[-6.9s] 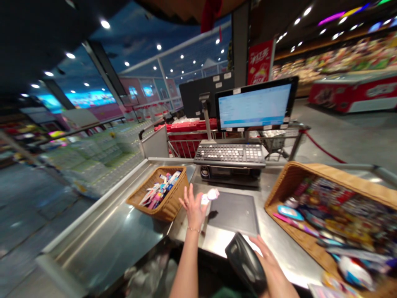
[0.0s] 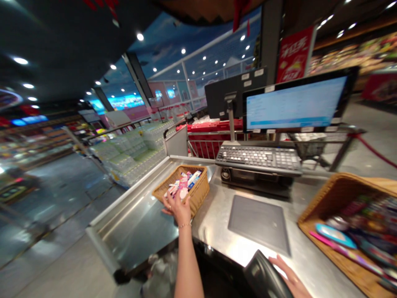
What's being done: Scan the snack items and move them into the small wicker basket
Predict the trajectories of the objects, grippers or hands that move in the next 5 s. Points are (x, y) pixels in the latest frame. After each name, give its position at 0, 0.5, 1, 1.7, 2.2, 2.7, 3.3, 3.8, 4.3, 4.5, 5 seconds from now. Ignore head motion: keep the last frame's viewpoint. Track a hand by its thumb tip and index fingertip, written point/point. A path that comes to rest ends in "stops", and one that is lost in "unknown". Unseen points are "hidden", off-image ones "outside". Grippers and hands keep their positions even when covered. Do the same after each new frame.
black handheld barcode scanner: hidden (266, 287) (268, 290) (272, 288) (275, 288) (280, 288) (285, 285) (291, 285) (301, 285) (304, 286) (312, 286)
left hand: (185, 197)/(180, 190) (193, 195)/(187, 190) (202, 194)/(196, 189) (221, 196)/(215, 189) (236, 198)/(230, 189) (245, 200)/(241, 190) (257, 204)/(252, 193) (268, 209)/(264, 197) (284, 220)/(283, 207) (288, 222)/(288, 209) (304, 232)/(305, 217)

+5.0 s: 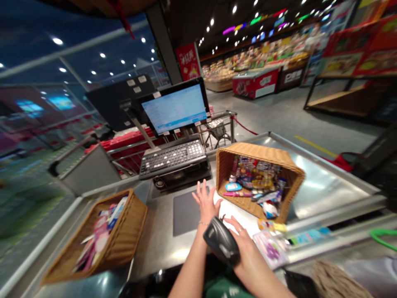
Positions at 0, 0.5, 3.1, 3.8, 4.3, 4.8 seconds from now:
long pink and purple candy stick: (238, 195) (238, 195) (234, 201) (218, 190) (209, 189) (202, 188)
left hand: (218, 200)/(216, 189) (225, 201)/(224, 189) (231, 203)/(230, 200) (212, 197)/(213, 199) (205, 196)/(206, 196) (198, 197)/(200, 196)
right hand: (225, 251)/(215, 226) (229, 246)/(218, 223) (232, 241)/(222, 221) (228, 244)/(218, 226) stops

